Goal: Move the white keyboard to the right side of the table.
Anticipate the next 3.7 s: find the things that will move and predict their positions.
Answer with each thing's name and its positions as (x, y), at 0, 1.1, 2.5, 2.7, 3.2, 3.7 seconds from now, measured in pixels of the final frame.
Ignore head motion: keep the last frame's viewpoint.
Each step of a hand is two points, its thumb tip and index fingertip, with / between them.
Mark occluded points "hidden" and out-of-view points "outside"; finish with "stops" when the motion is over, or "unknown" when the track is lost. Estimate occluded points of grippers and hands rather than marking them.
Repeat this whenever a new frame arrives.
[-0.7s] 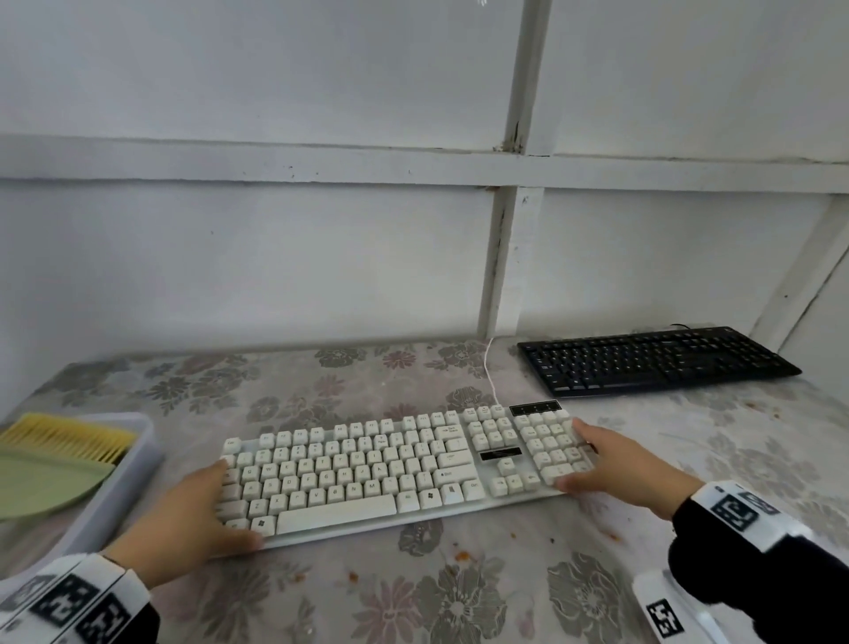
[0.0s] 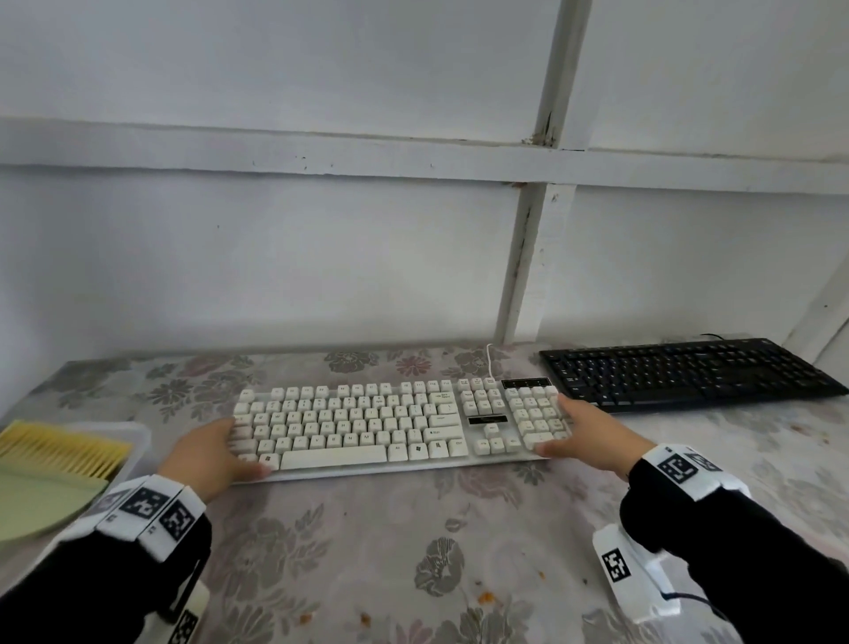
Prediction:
white keyboard: (398, 426) (401, 385) (391, 385) stops
translucent plastic tub: (56, 485) (56, 485) (116, 493) (150, 448) (213, 397) (219, 386)
green hand brush with yellow bristles and dustpan: (46, 478) (46, 478) (87, 457) (122, 416) (186, 370) (193, 359)
left hand: (272, 469)/(239, 424) (293, 411)/(264, 378) outside outside/(33, 407) (132, 427)/(138, 355) (150, 409)/(151, 351)
right hand: (533, 449)/(551, 403) (522, 403)/(535, 375) (11, 548)/(113, 436) (75, 484)/(142, 406) (164, 416)/(197, 388) (189, 399)/(212, 375)

